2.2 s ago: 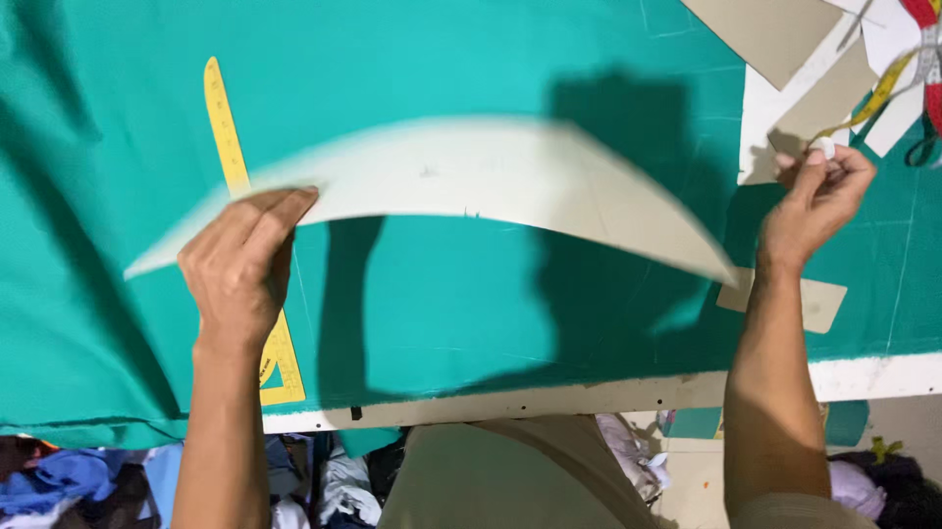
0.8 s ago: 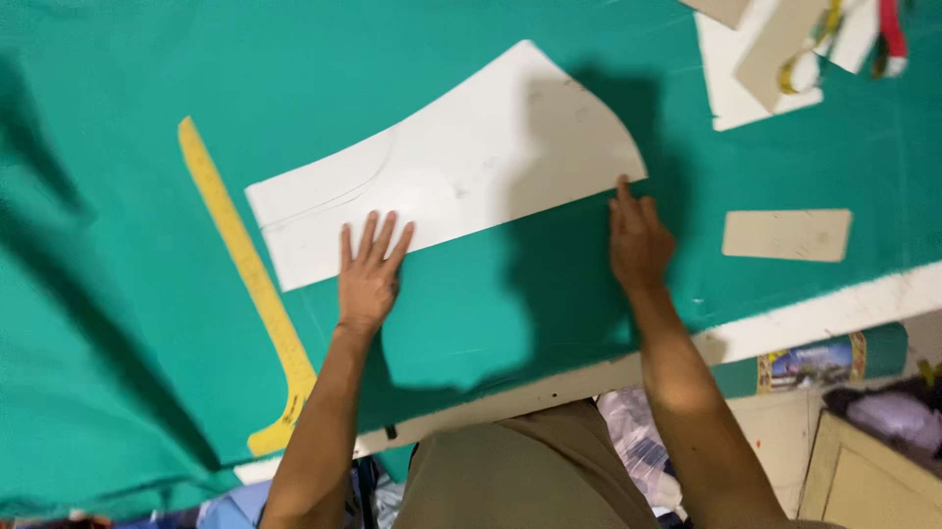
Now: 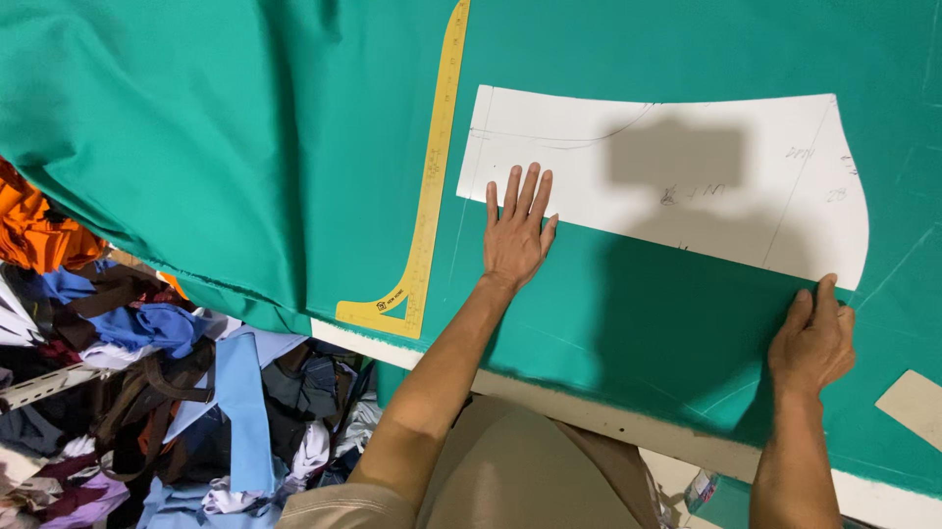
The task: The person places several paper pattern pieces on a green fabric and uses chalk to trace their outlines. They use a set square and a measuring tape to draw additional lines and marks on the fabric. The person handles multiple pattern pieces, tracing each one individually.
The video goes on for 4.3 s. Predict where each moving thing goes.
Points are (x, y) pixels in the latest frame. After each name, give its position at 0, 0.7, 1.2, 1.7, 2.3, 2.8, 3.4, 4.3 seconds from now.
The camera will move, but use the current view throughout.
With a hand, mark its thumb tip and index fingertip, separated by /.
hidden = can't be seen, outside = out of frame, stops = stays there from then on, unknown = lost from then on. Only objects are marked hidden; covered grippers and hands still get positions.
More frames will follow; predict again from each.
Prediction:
large white sleeve pattern: (674, 176) (672, 177) (649, 179) (621, 194) stops
white tailor's chalk: hidden hidden hidden hidden (861, 244) (818, 120) (820, 104) (835, 272)
left hand: (557, 218)/(548, 172) (554, 218)/(545, 175) (548, 219)/(541, 177) (592, 203)/(580, 167) (759, 202)/(786, 159) (755, 215)/(789, 144) (763, 216)/(792, 141) (762, 227)/(780, 148)
right hand: (803, 300)/(825, 283) (806, 297)/(824, 285) (787, 287)/(829, 271) (789, 286)/(815, 273) (855, 237)/(863, 224) (819, 120)/(828, 120) (825, 102)/(832, 104) (833, 275)/(841, 280)

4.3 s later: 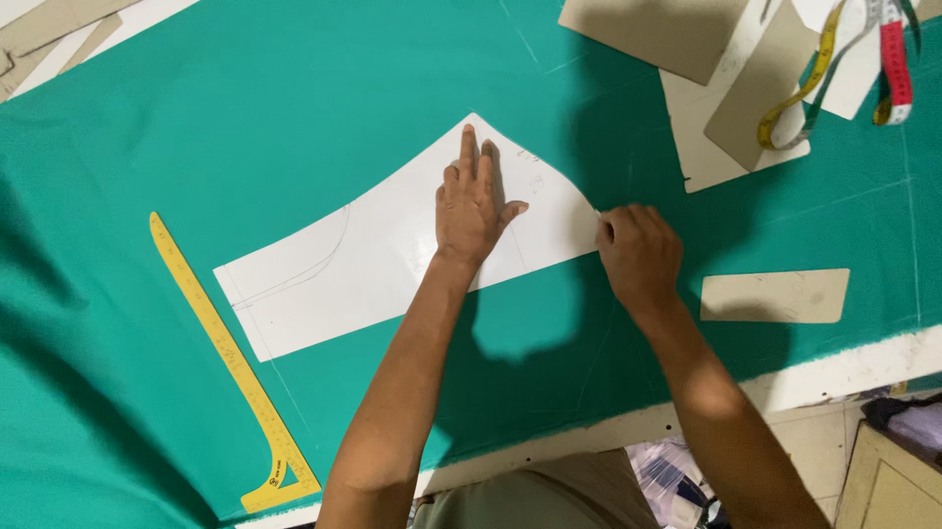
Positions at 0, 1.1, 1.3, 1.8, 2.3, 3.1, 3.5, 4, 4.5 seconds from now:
white tailor's chalk: (601, 217) (510, 249) (309, 229) (170, 283) (168, 284) (337, 207) (434, 122) (260, 172) (176, 295)
left hand: (524, 213)/(484, 146) (311, 291)/(254, 277) (307, 297)/(252, 284) (312, 305)/(268, 283) (315, 307)/(273, 282) (320, 294)/(273, 281) (328, 285)/(278, 272) (329, 283)/(282, 268) (310, 295)/(271, 281)
right hand: (602, 221)/(609, 222) (503, 257)/(511, 244) (323, 245)/(325, 231) (176, 282)/(171, 276) (176, 282)/(171, 278) (345, 202)/(345, 203) (450, 120)/(441, 121) (273, 165)/(260, 162) (180, 285)/(171, 289)

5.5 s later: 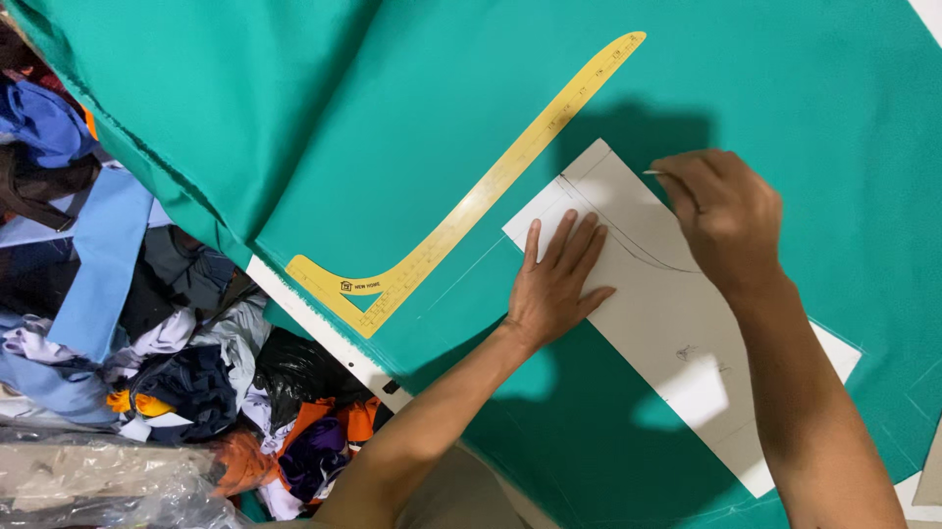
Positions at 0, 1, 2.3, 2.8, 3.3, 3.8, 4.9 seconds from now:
large white sleeve pattern: (689, 332) (689, 332) (689, 332) (730, 351) outside outside outside
white tailor's chalk: (653, 173) hidden (827, 276) (800, 500) outside hidden hidden
left hand: (612, 291)/(600, 230) (613, 300)/(596, 244) (592, 312)/(631, 267) (579, 294)/(642, 299) (762, 49)/(906, 38) unknown
right hand: (661, 170)/(665, 171) (523, 228)/(510, 225) (821, 288)/(831, 302) (798, 504)/(801, 507) outside outside outside

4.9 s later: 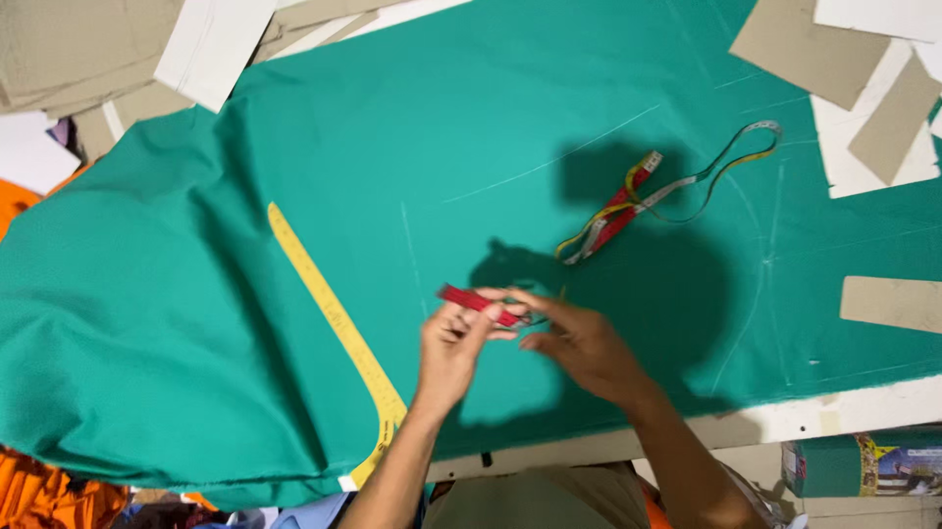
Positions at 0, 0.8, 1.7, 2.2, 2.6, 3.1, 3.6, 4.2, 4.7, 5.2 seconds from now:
white tailor's chalk: hidden hidden (465, 236) (457, 237) (476, 272) (500, 316) (549, 252) (518, 236) (505, 241) (519, 269)
multicoloured measuring tape: (618, 213) (616, 277) (623, 267) (621, 263) (620, 261) (617, 258) (633, 246) (620, 252) (611, 257) (608, 256)
left hand: (494, 305)/(502, 289) (456, 261)/(448, 223) (458, 269)/(446, 211) (459, 267)/(447, 207) (456, 267)/(446, 208) (473, 282)/(442, 243) (488, 296)/(461, 263) (489, 294)/(468, 260) (489, 295)/(469, 262) (372, 358)/(331, 360)
right hand: (531, 332)/(523, 302) (465, 303)/(470, 318) (468, 239)/(468, 230) (460, 241)/(461, 233) (465, 243)/(466, 241) (495, 318)/(502, 316) (547, 256)/(558, 250) (516, 234)/(527, 231) (500, 240)/(509, 241) (527, 269)/(525, 269)

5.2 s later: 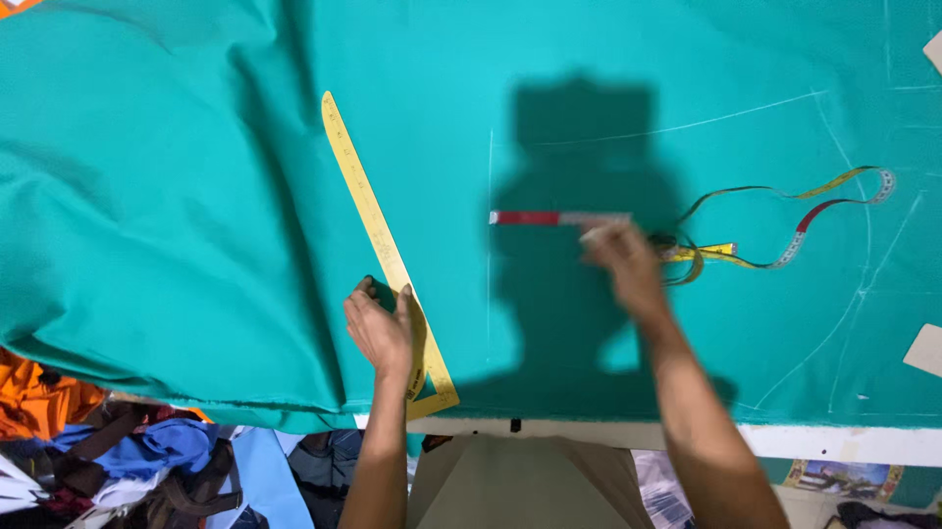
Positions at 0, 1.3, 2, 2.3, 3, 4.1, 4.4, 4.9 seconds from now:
white tailor's chalk: (592, 235) (891, 187) (698, 174) (641, 160) (519, 182) (517, 213) (736, 164) (819, 269)
yellow L-shaped set square: (393, 267) (643, 265) (605, 249) (597, 243) (599, 240) (610, 230) (599, 238) (576, 226)
multicoloured measuring tape: (699, 247) (933, 169) (898, 215) stops
left hand: (407, 289)/(365, 281) (595, 265)/(547, 240) (577, 247)/(516, 226) (576, 243)/(515, 221) (577, 242)/(519, 220) (573, 241)/(513, 219) (560, 246)/(506, 219) (471, 252)/(454, 216)
right hand: (601, 238)/(597, 237) (883, 189)/(879, 183) (693, 171)/(693, 163) (636, 162)/(640, 157) (517, 184)/(522, 178) (522, 212)/(525, 210) (732, 175)/(746, 170) (820, 274)/(825, 277)

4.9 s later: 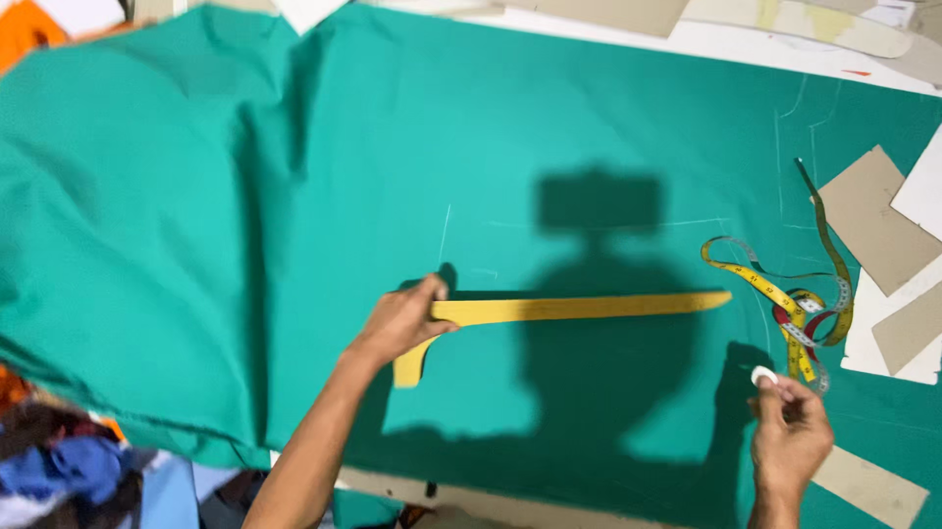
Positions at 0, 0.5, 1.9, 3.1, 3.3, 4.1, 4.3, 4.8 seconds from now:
white tailor's chalk: (764, 376) (660, 460) hidden hidden hidden hidden hidden hidden
yellow L-shaped set square: (552, 309) outside outside stops
white rectangular pattern strip: hidden outside outside (762, 366) (689, 350) (566, 338) (565, 342) (606, 346)
small brown cardboard pattern piece: hidden hidden outside outside outside outside outside (939, 383)
left hand: (448, 322)/(436, 284) (309, 17)/outside unknown
right hand: (765, 381)/(769, 385) (672, 459)/(668, 449) outside outside outside outside outside outside

